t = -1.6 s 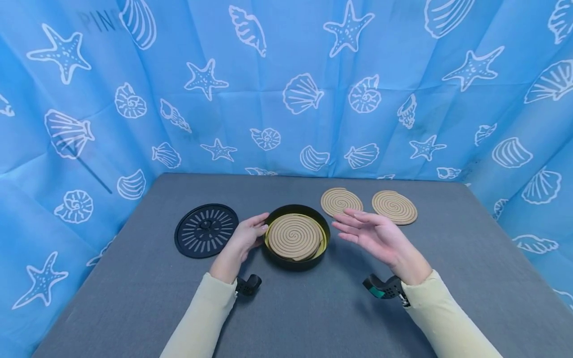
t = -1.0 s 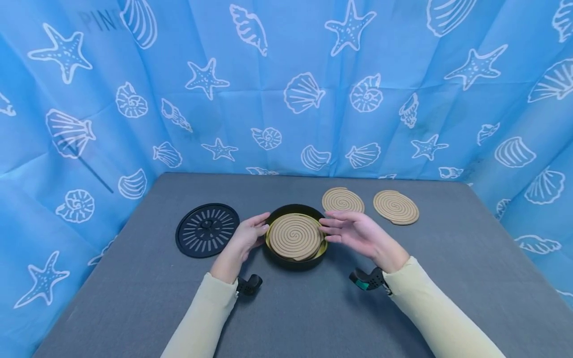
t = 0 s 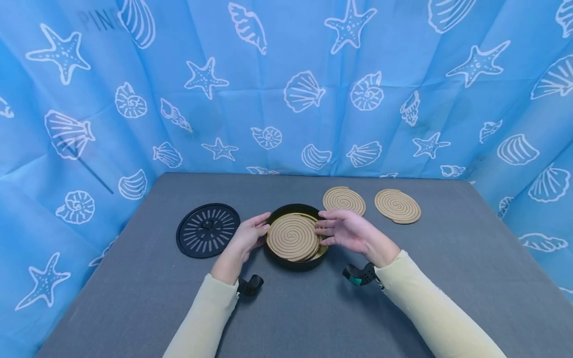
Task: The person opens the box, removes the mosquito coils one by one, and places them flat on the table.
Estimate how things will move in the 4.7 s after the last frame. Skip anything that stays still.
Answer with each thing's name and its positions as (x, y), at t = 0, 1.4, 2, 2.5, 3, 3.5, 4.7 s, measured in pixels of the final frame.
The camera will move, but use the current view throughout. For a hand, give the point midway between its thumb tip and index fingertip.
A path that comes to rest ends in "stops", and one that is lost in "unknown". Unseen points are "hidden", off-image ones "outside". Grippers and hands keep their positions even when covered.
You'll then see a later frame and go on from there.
tan spiral mosquito coil: (293, 237) (293, 235) (291, 234) (290, 233) (290, 234) (305, 229) (368, 212)
right hand: (327, 214) (330, 212) (326, 211) (316, 219) (311, 225) (330, 222) (396, 208)

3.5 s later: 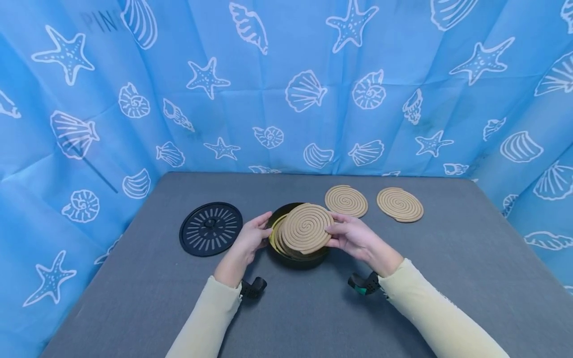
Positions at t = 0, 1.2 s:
tan spiral mosquito coil: (307, 228) (370, 210)
right hand: (332, 220) (399, 206)

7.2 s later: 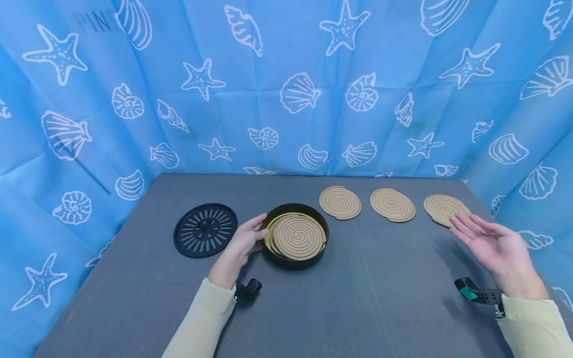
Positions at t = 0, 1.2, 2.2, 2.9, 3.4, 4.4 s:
right hand: (480, 212) (426, 208) (369, 211) (335, 211) (324, 205) (318, 205)

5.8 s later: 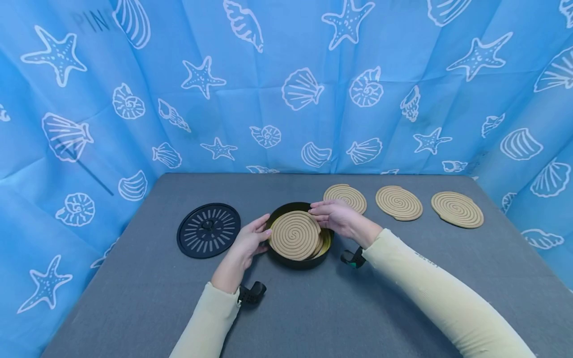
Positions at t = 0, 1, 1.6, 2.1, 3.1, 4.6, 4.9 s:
tan spiral mosquito coil: (295, 236) (294, 235) (301, 233) (311, 229) (348, 232) (361, 250) (361, 252)
right hand: (317, 209) (313, 219) (322, 215) (335, 212) (371, 214) (375, 230) (380, 226)

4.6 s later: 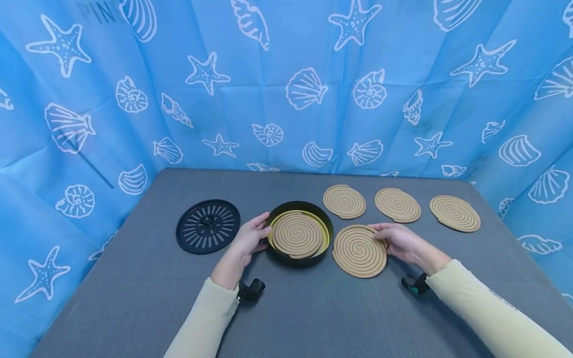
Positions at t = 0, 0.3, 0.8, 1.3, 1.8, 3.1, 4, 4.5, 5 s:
right hand: (375, 231) (379, 228) (388, 220) (379, 209) (351, 207) (325, 210) stops

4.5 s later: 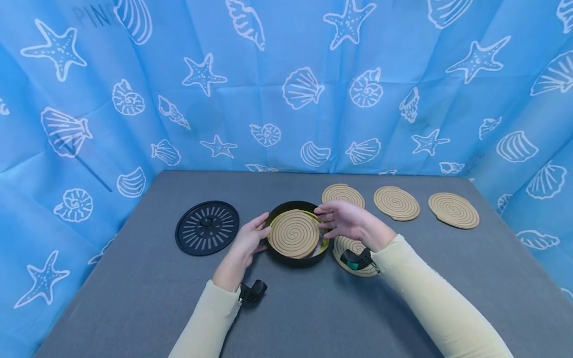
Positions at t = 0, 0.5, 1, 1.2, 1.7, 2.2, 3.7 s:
tan spiral mosquito coil: (295, 234) (293, 232) (292, 231) (292, 232) (293, 231) (302, 227) (354, 224)
right hand: (323, 211) (322, 210) (314, 218) (313, 221) (315, 220) (327, 217) (383, 213)

